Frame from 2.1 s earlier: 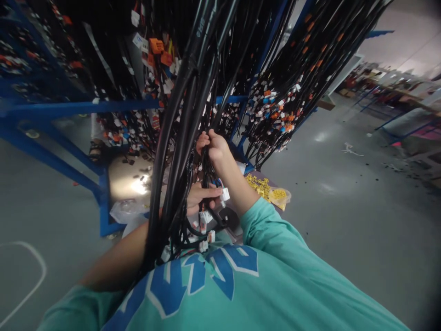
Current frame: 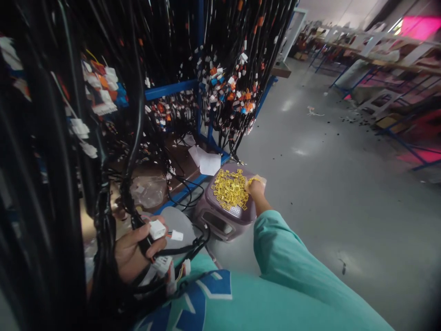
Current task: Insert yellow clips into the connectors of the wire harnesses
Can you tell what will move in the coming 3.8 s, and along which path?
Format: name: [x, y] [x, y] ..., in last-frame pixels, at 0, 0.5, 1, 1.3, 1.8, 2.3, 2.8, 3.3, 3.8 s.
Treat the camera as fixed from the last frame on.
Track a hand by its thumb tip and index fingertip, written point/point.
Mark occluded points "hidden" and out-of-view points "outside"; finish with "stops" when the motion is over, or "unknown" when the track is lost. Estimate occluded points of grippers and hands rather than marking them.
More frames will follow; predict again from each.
black wire harness bundle with white connectors: [79, 198] [66, 201] [62, 208] [64, 215] [68, 215] [64, 219] [67, 218] [68, 219] [77, 209]
small yellow clip: hidden hidden hidden hidden [162, 251] [153, 245] [152, 242] [152, 246] hidden
left hand: [152, 227]/[156, 223] [150, 227]/[160, 224] [150, 231]/[159, 231] [149, 234]/[158, 233] [147, 231]/[156, 232] [145, 233]/[155, 229] [141, 238]/[160, 227] [145, 242]/[159, 232] [141, 216]/[153, 220]
right hand: [248, 183]/[251, 182] [244, 179]/[245, 183] [199, 216]/[198, 215] [179, 237]/[182, 227] [158, 258]/[168, 244] [156, 246]/[149, 254] [157, 241]/[152, 248] [148, 251]/[157, 237] [154, 250]/[159, 237]

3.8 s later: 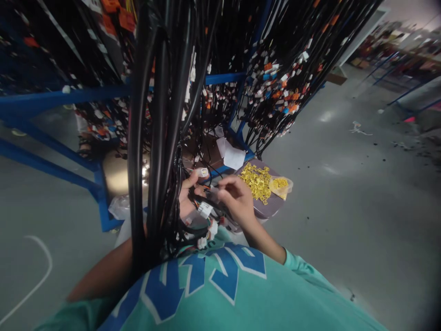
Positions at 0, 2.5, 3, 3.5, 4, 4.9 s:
black wire harness bundle with white connectors: [162, 152] [166, 141] [163, 147] [159, 148] stops
small yellow clip: hidden hidden [249, 178] [228, 185] [213, 187] [213, 191]
left hand: [200, 171]/[205, 178] [216, 199]/[212, 188] [210, 192]/[216, 185] [204, 192]/[213, 183] [205, 184]/[213, 190] [206, 189]/[214, 198]
right hand: [215, 193]/[215, 188] [264, 166]/[266, 169] [251, 182]/[247, 174] [226, 195]/[228, 182] [215, 194]/[214, 190] [211, 190]/[209, 187]

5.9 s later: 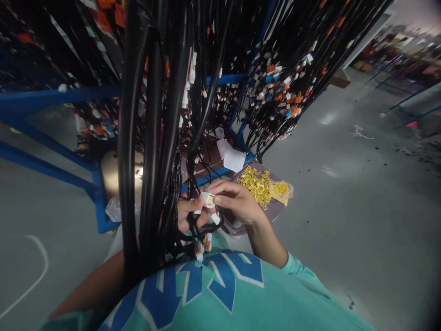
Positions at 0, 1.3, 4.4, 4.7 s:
left hand: [201, 197]/[209, 211] [199, 216]/[206, 192] [199, 237]/[200, 245] [206, 236]/[207, 242]
right hand: [212, 200]/[209, 196] [211, 177]/[207, 162] [226, 191]/[226, 192] [255, 172]/[252, 179]

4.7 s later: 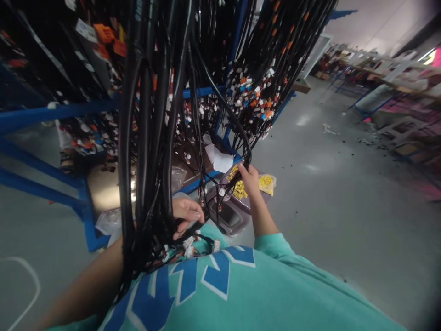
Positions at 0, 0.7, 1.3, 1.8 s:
left hand: [200, 217]/[202, 223] [206, 213]/[210, 204] [204, 195]/[203, 204] [202, 201]/[204, 208]
right hand: [239, 164]/[237, 172] [237, 135]/[235, 152] [217, 146]/[214, 155] [206, 156]/[208, 152]

